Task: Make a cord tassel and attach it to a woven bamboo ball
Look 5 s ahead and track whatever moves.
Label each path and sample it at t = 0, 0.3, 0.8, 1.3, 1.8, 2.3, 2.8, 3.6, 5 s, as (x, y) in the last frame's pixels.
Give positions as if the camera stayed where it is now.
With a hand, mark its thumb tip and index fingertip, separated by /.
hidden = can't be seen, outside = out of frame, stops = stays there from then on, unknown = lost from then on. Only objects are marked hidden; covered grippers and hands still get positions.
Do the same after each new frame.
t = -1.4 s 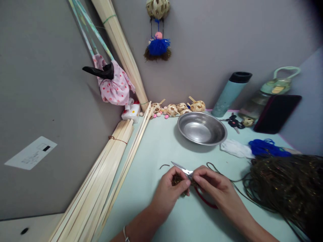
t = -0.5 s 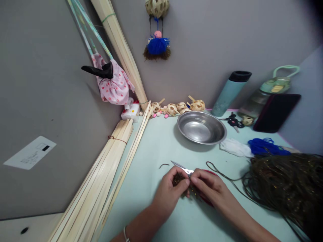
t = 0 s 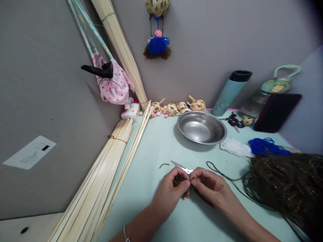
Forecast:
left hand: (192, 182)/(188, 182) (189, 179)/(187, 181) (187, 174)/(185, 178) (192, 179)/(188, 181) (189, 176)/(184, 175) (193, 183)/(188, 182) (190, 180)/(186, 180) (190, 183)/(186, 181) (193, 179)/(189, 177)

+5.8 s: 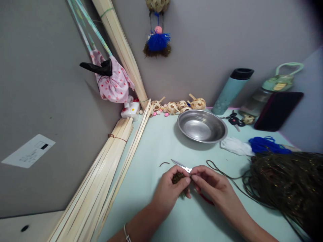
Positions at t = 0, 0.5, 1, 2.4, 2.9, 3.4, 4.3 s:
right hand: (192, 175)/(191, 175) (189, 178)/(189, 183) (190, 176)/(194, 194) (188, 177)/(191, 186) (191, 176)/(192, 186) (191, 176)/(191, 181) (189, 180)/(192, 185)

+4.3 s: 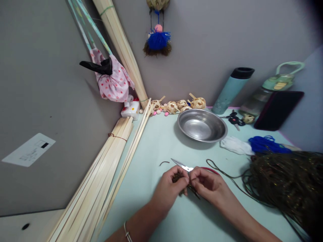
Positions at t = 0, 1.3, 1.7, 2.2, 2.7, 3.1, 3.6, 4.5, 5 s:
left hand: (190, 180)/(187, 181) (187, 173)/(184, 173) (192, 179)/(187, 178) (190, 177)/(186, 178) (190, 178)/(187, 179) (188, 175)/(185, 175) (193, 179)/(189, 179) (187, 171)/(183, 173) (191, 176)/(187, 178)
right hand: (189, 178)/(192, 184) (191, 173)/(191, 174) (194, 170)/(192, 172) (191, 173)/(192, 183) (189, 175)/(189, 181) (189, 177)/(190, 185) (192, 173)/(190, 177) (188, 177)/(189, 181) (190, 174)/(193, 186)

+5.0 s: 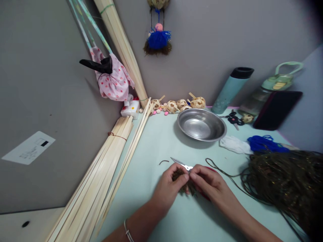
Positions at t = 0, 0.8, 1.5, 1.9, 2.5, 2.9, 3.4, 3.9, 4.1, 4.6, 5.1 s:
right hand: (189, 173)/(192, 184) (189, 175)/(189, 176) (192, 173)/(190, 168) (190, 173)/(189, 182) (190, 173)/(190, 180) (189, 174)/(189, 180) (189, 174)/(190, 182) (189, 174)/(191, 182) (191, 172)/(192, 179) (189, 173)/(190, 185) (189, 174)/(189, 178)

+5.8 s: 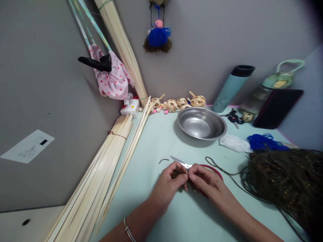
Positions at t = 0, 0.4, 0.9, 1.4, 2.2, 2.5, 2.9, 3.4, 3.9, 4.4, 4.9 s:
left hand: (190, 176)/(187, 176) (189, 174)/(186, 175) (189, 176)/(186, 177) (188, 173)/(185, 174) (189, 172)/(186, 172) (190, 176)/(186, 174) (196, 179)/(188, 174) (191, 172)/(182, 171) (196, 176)/(189, 175) (193, 174)/(188, 176) (195, 177)/(188, 177)
right hand: (188, 173)/(190, 182) (189, 172)/(190, 179) (188, 175)/(190, 180) (189, 174)/(191, 181) (188, 172)/(190, 178) (189, 172)/(190, 179) (189, 172)/(190, 179) (189, 171)/(187, 173) (189, 171)/(196, 184) (191, 173)/(190, 174) (189, 176)/(191, 175)

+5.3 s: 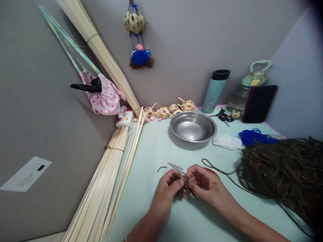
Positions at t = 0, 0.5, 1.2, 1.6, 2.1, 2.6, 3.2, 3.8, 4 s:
left hand: (185, 180)/(183, 182) (184, 176)/(181, 178) (188, 181)/(183, 181) (186, 178)/(182, 181) (188, 182)/(184, 183) (184, 177)/(182, 181) (190, 180)/(184, 179) (188, 180)/(184, 182) (192, 185)/(188, 184)
right hand: (186, 182)/(188, 181) (185, 179)/(188, 176) (186, 175)/(186, 177) (184, 177)/(186, 182) (183, 183)/(186, 179) (183, 180)/(186, 178) (186, 176)/(187, 171) (185, 173)/(187, 183) (184, 176)/(189, 186)

